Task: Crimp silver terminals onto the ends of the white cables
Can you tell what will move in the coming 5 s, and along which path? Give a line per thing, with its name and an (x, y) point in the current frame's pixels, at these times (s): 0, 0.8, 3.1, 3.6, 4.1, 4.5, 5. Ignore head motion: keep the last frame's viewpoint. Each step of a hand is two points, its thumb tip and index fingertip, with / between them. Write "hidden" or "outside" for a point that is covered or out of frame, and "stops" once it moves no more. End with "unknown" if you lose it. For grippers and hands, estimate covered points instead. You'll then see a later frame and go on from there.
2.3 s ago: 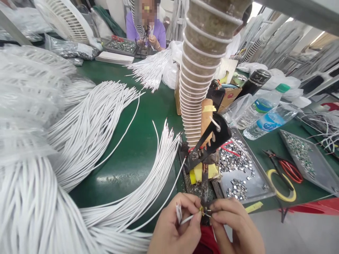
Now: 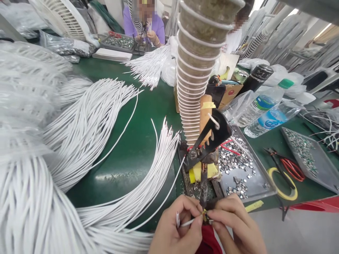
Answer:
bunch of white cables: (183, 223) (179, 218) (184, 226) (181, 224) (181, 220) (180, 216) (180, 220)
thin solder wire: (213, 221) hidden (228, 209) hidden hidden hidden hidden
small silver terminal: (207, 214) (206, 209) (222, 213) hidden hidden hidden hidden
small silver terminal: hidden hidden (220, 198) (207, 216) (208, 211) (207, 207) (206, 211)
left hand: (206, 216)/(198, 225) (202, 211)/(196, 218) (195, 217)/(198, 230) (201, 217)/(198, 227) (203, 211)/(196, 219) (199, 206)/(194, 215) (201, 215)/(195, 219)
right hand: (215, 216)/(209, 217) (212, 213)/(208, 219) (227, 200)/(222, 201) (214, 217)/(211, 220) (216, 215)/(211, 220) (214, 212)/(210, 218) (212, 217)/(209, 223)

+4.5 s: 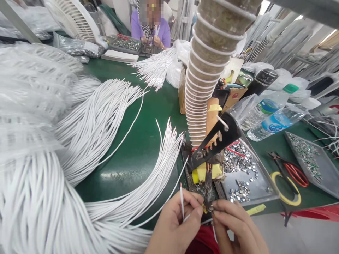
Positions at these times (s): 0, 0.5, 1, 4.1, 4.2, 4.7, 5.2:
bunch of white cables: (184, 214) (184, 218) (199, 232) (193, 225) (192, 224) (191, 224) (188, 215)
thin solder wire: hidden hidden (230, 239) (235, 202) (231, 216) (217, 221) (212, 214)
small silver terminal: (210, 207) (209, 211) hidden (226, 212) hidden hidden hidden
small silver terminal: hidden hidden hidden (230, 195) (226, 206) (211, 218) (210, 207)
left hand: (203, 206)/(197, 214) (205, 215)/(198, 218) (216, 237)/(209, 240) (202, 217)/(203, 226) (202, 215)/(202, 226) (212, 218)/(202, 226) (206, 207)/(199, 217)
right hand: (217, 213)/(214, 218) (215, 217)/(212, 222) (219, 232)/(213, 220) (234, 198)/(233, 199) (229, 209)/(227, 209) (218, 217)/(212, 217) (220, 217)/(217, 221)

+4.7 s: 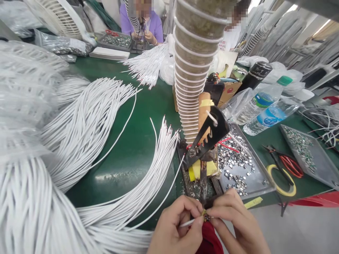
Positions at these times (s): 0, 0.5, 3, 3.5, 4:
bunch of white cables: (188, 223) (184, 214) hidden hidden hidden
thin solder wire: (213, 218) (209, 211) hidden hidden hidden
small silver terminal: (207, 216) (207, 205) hidden hidden hidden
left hand: (208, 216)/(199, 224) (202, 205)/(196, 215) unknown

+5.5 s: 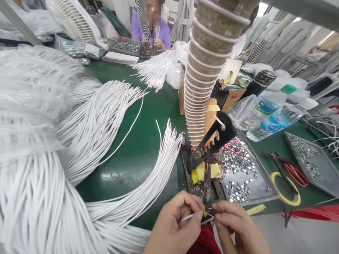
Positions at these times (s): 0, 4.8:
left hand: (208, 212)/(200, 219) (199, 220)/(198, 229)
right hand: (219, 218)/(215, 220) (235, 195)/(230, 192)

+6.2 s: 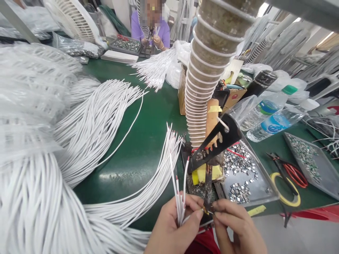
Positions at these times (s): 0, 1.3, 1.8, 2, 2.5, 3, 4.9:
bunch of white cables: (180, 208) (199, 226) (192, 221) (189, 218) (182, 213) (183, 211) (201, 235)
thin solder wire: hidden (217, 246) (220, 238) (221, 234) (223, 227) hidden (222, 251)
left hand: (206, 211)/(199, 217) (203, 236)/(212, 235) unknown
right hand: (216, 215)/(213, 219) (208, 233)/(208, 237) (235, 199)/(228, 197) (236, 183)/(234, 184) (222, 215)/(218, 220) (222, 220)/(217, 222) (210, 239)/(210, 242)

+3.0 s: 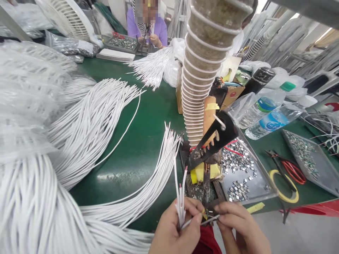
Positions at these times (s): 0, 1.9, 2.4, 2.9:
bunch of white cables: (181, 210) (200, 234) hidden hidden
thin solder wire: hidden (220, 250) (226, 232) (230, 217)
right hand: (221, 218)/(216, 221) (209, 238)/(209, 241) (232, 172)/(228, 173) (226, 203)/(224, 206)

